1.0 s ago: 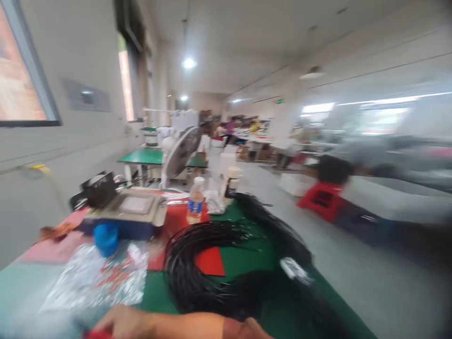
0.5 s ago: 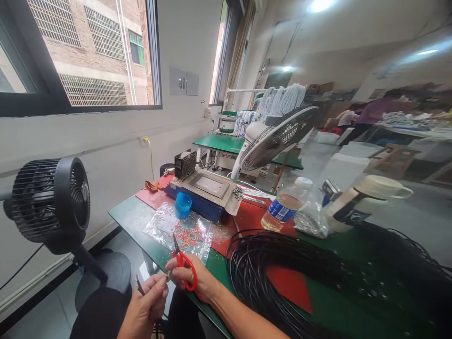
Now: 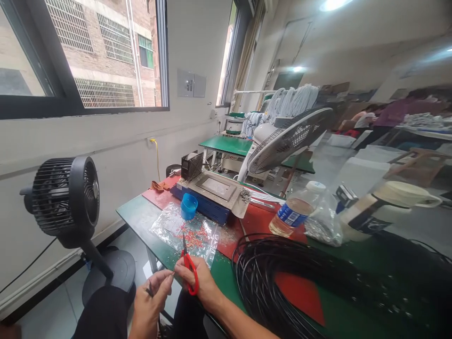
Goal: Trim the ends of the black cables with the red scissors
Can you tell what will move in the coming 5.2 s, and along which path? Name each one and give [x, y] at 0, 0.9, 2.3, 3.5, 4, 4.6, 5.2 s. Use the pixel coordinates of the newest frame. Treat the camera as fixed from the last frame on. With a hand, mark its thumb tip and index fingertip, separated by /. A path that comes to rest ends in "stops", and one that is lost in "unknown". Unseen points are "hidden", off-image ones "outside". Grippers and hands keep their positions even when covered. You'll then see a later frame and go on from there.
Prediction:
red-handled scissors: [189, 264] [186, 280] [191, 266] [185, 276] [191, 264] [188, 269] [189, 268]
black cable: [155, 291] [149, 274] [161, 290] [146, 288] [158, 293] stops
left hand: [173, 274]/[173, 273] [168, 257]/[168, 260] [178, 273]/[182, 276] [163, 269]/[168, 268] [177, 276]/[179, 273] [175, 276]/[181, 278] [177, 275]/[179, 272]
right hand: [175, 266]/[175, 273] [175, 281]/[195, 283] [181, 262]/[187, 281] [184, 269]/[192, 277] [181, 263]/[185, 278] [181, 268]/[182, 287] [180, 267]/[183, 286]

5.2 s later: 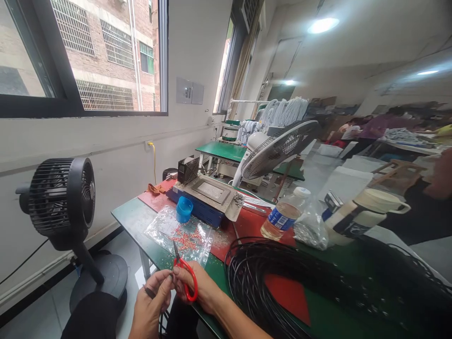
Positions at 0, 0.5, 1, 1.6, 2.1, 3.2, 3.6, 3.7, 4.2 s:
right hand: [175, 267]/[177, 286] [174, 270]/[177, 289] [175, 269]/[174, 287] [174, 268]/[175, 289] [170, 280]/[173, 286] [176, 270]/[175, 289] stops

